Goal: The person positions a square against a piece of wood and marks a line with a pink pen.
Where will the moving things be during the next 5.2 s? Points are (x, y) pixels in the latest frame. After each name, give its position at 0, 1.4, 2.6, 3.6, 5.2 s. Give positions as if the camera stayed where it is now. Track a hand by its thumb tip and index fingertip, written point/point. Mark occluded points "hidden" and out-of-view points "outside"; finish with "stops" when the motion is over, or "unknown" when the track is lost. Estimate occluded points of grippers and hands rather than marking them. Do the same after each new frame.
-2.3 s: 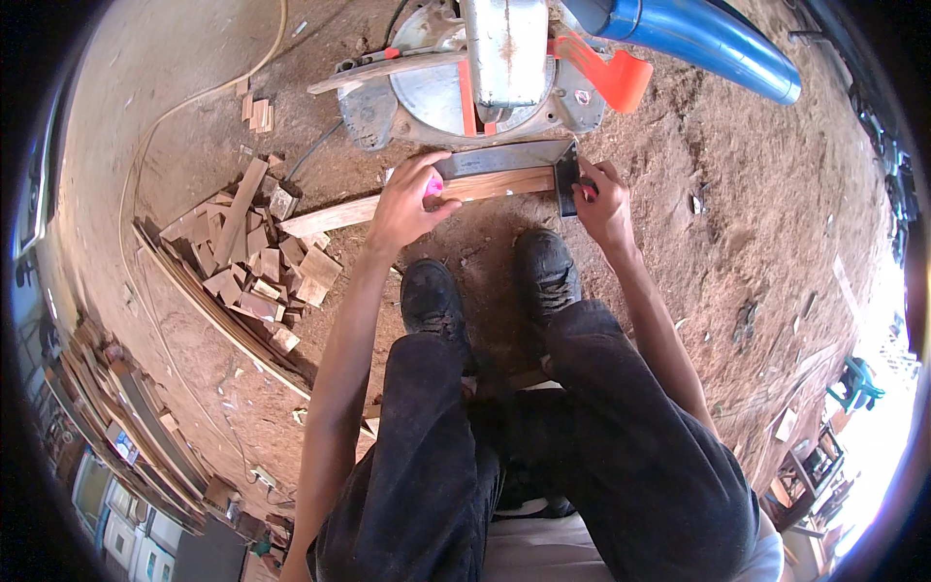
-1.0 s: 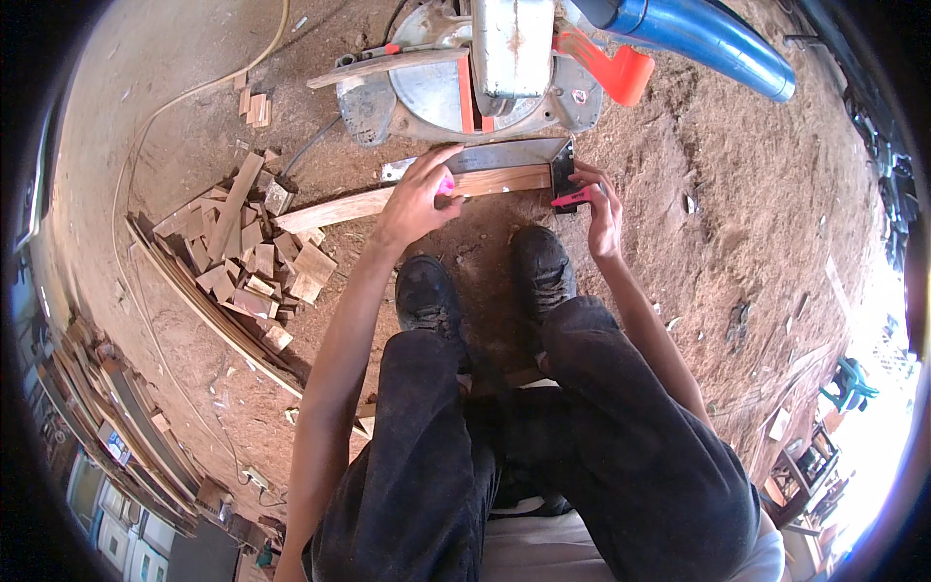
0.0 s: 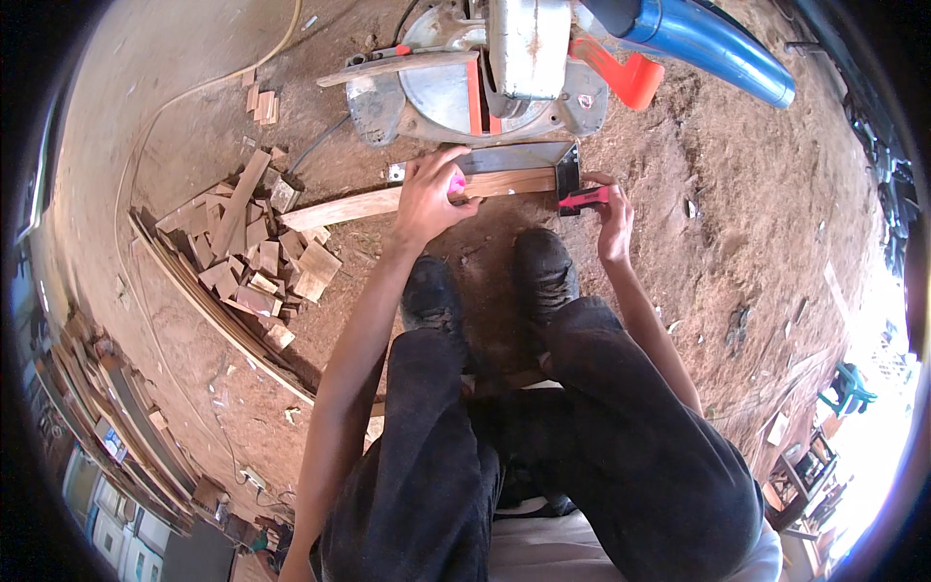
pink highlighter pen: (585, 198) (567, 168) (522, 163) (519, 169) (519, 175)
right hand: (615, 186)/(588, 177) (595, 155)/(571, 165) (513, 167)/(521, 154) (507, 172)/(516, 161) (509, 178)/(517, 166)

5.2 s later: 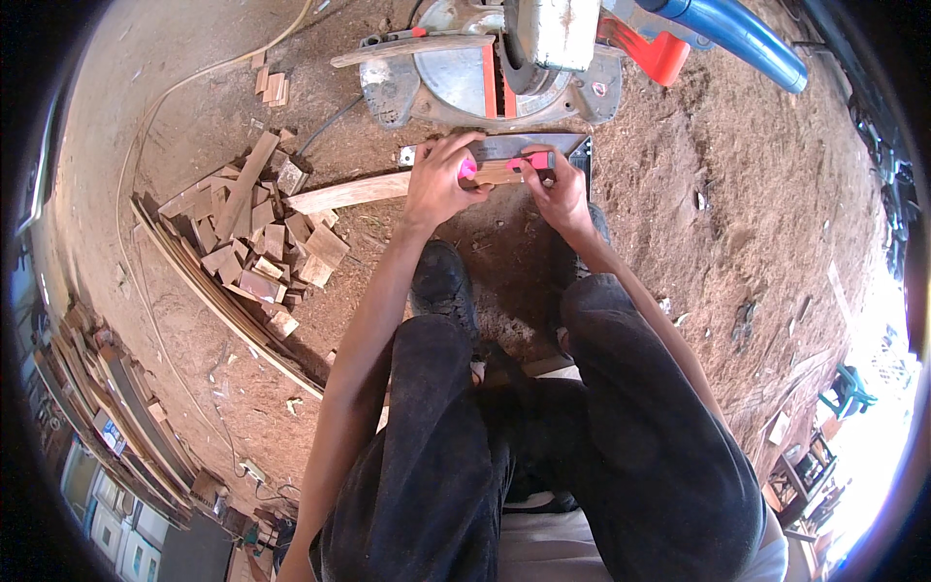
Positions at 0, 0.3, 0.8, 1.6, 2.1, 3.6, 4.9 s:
pink highlighter pen: (531, 162) (530, 161) (532, 177) (536, 185) (565, 207) (547, 198) (515, 163)
pink pen cap: (468, 169) (465, 170) (468, 169) (467, 169) (467, 169) (438, 165) (442, 173)
left hand: (482, 188)/(470, 171) (483, 188)/(468, 171) (482, 190)/(470, 170) (482, 189)/(470, 171) (485, 187)/(467, 172) (468, 191)/(449, 153) (463, 193)/(441, 172)
right hand: (521, 165)/(529, 153) (519, 164)/(527, 152) (524, 179)/(531, 168) (530, 185)/(536, 173) (559, 206)/(557, 196) (546, 204)/(543, 184) (503, 173)/(509, 153)

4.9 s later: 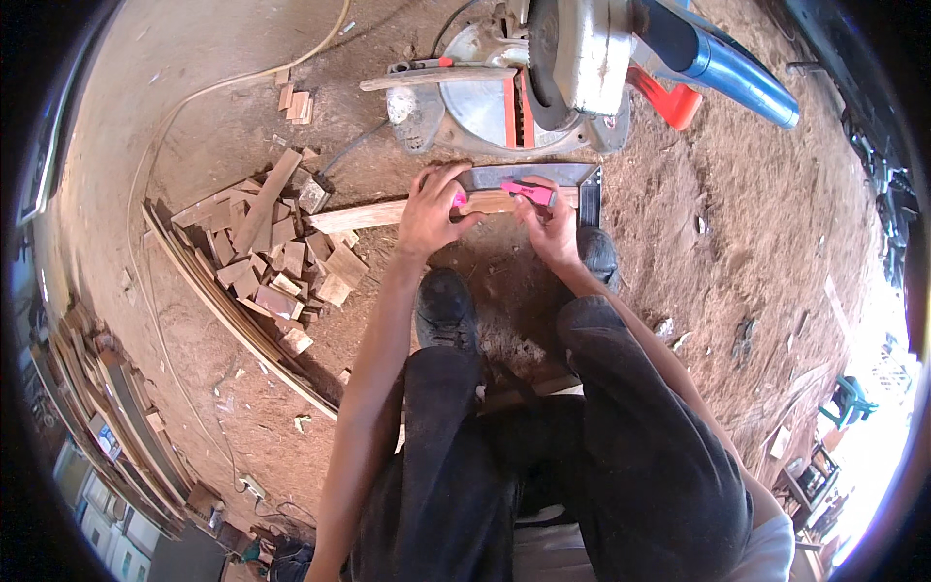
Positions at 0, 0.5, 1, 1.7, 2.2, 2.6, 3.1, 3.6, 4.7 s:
pink highlighter pen: (529, 191) (519, 189) (519, 182) (513, 183) (514, 183) (517, 184) (516, 186) (515, 190) (517, 207)
right hand: (518, 200)/(524, 180) (508, 200)/(516, 180) (507, 195)/(514, 177) (502, 194)/(509, 181) (502, 195)/(511, 180) (502, 197)/(510, 181) (503, 198)/(510, 183) (501, 202)/(508, 185) (505, 213)/(510, 196)

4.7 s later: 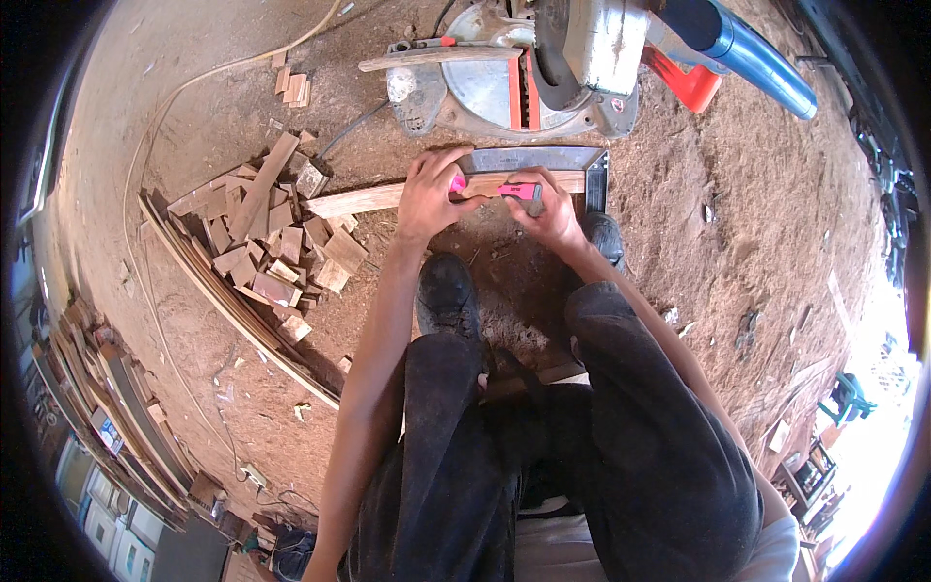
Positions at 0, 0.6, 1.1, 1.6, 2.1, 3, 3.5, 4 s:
pink highlighter pen: (521, 191) (527, 177) (523, 177) (517, 191) (519, 189) (531, 207) stops
right hand: (508, 197)/(514, 180) (512, 179)/(514, 171) (507, 183)/(513, 168) (506, 197)/(508, 177) (509, 196)/(511, 175) (539, 215)/(543, 204) stops

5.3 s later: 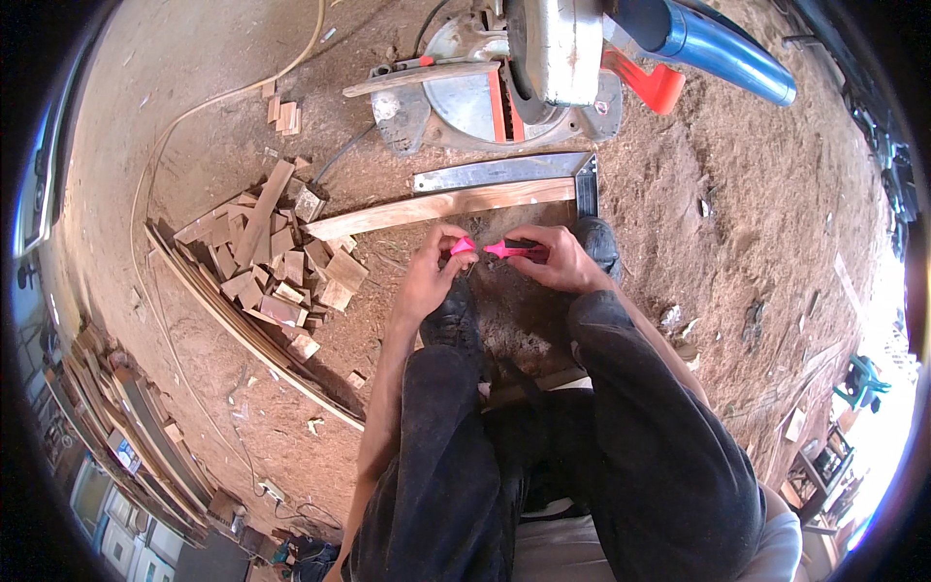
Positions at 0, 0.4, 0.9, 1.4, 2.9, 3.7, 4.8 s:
pink highlighter pen: (511, 249) (507, 256) (520, 290) (522, 284) (352, 323) (352, 336) (362, 328)
pink pen cap: (463, 246) (477, 253) hidden hidden (357, 305) (360, 314) (369, 340)
left hand: (471, 252)/(465, 237) (481, 259)/(482, 250) (512, 302)/(502, 272) (513, 296)/(508, 267) (343, 305)/(327, 296) (343, 321)/(333, 307) (344, 310)/(325, 298)
right hand: (513, 262)/(510, 238) (510, 266)/(502, 245) (496, 299)/(511, 298) (495, 293)/(504, 284) (681, 288)/(681, 282) (708, 207)/(710, 202) (712, 213)/(712, 197)

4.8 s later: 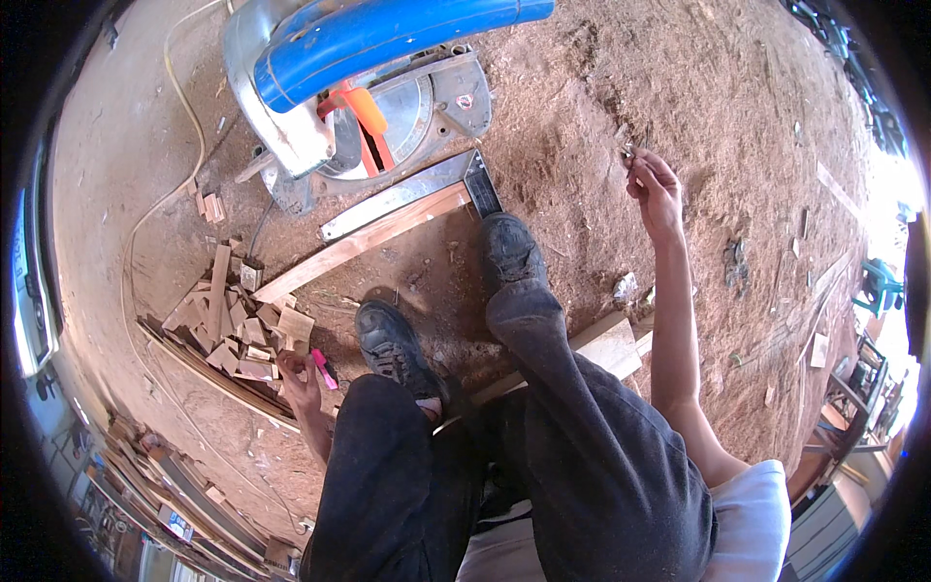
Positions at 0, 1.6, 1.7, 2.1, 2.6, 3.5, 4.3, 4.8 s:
left hand: (309, 357)/(292, 351) (420, 226)/(392, 182) (420, 227)/(392, 182) (417, 228)/(394, 195) (417, 226)/(394, 202) (412, 223)/(390, 190) (409, 231)/(380, 195) (389, 240)/(363, 197)
right hand: (637, 165)/(634, 147) (445, 214)/(450, 206) (444, 214)/(448, 207) (427, 214)/(434, 208) (427, 213)/(433, 206) (419, 213)/(430, 213) (433, 225)/(433, 220) (426, 225)/(427, 219)

